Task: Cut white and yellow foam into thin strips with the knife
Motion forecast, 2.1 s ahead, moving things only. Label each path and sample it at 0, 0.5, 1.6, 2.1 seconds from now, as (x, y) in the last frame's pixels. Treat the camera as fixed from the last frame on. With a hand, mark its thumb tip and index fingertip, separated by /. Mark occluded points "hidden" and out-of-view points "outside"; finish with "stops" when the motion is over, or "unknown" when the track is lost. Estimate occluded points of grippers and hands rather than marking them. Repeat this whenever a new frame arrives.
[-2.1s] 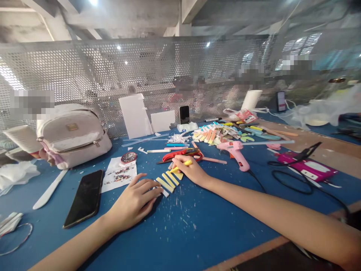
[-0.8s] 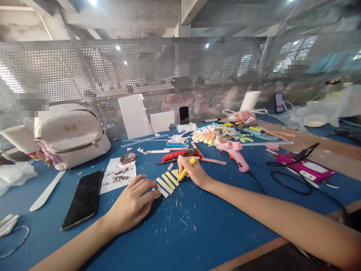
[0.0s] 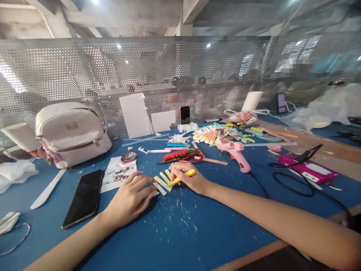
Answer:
left hand: (152, 195)/(158, 190) (154, 197)/(159, 192) (153, 200)/(164, 196) (153, 201)/(164, 195)
right hand: (172, 169)/(175, 182) (171, 174)/(174, 188) (166, 179)/(169, 182) (165, 180)/(172, 184)

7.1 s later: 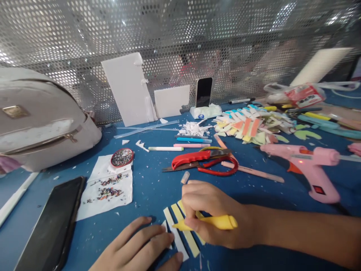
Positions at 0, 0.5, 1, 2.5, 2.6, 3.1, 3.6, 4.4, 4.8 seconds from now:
yellow marker pen: (206, 224) (216, 241) (202, 206) (182, 208) (183, 210) (188, 230) (189, 217) (192, 223) (195, 223)
right hand: (187, 224)/(201, 227) (194, 233)/(211, 244) (181, 217)/(174, 201) (159, 206)/(180, 214) (160, 208)/(181, 216) (164, 227)/(185, 237) (162, 219)/(185, 229) (166, 222)/(188, 233) (166, 224)/(190, 236)

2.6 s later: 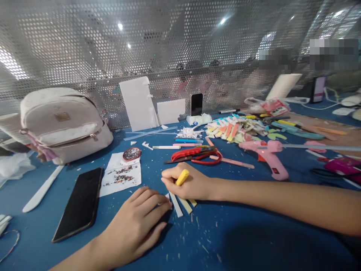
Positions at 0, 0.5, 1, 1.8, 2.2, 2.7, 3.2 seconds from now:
yellow marker pen: (180, 181) (183, 192) (183, 182) (186, 188) (187, 185) (179, 175) (188, 190)
right hand: (164, 180)/(179, 183) (167, 192)/(182, 196) (166, 185)/(181, 188) (169, 190)/(183, 193) (169, 188)/(185, 193) (165, 176)/(178, 179) (170, 192)/(185, 195)

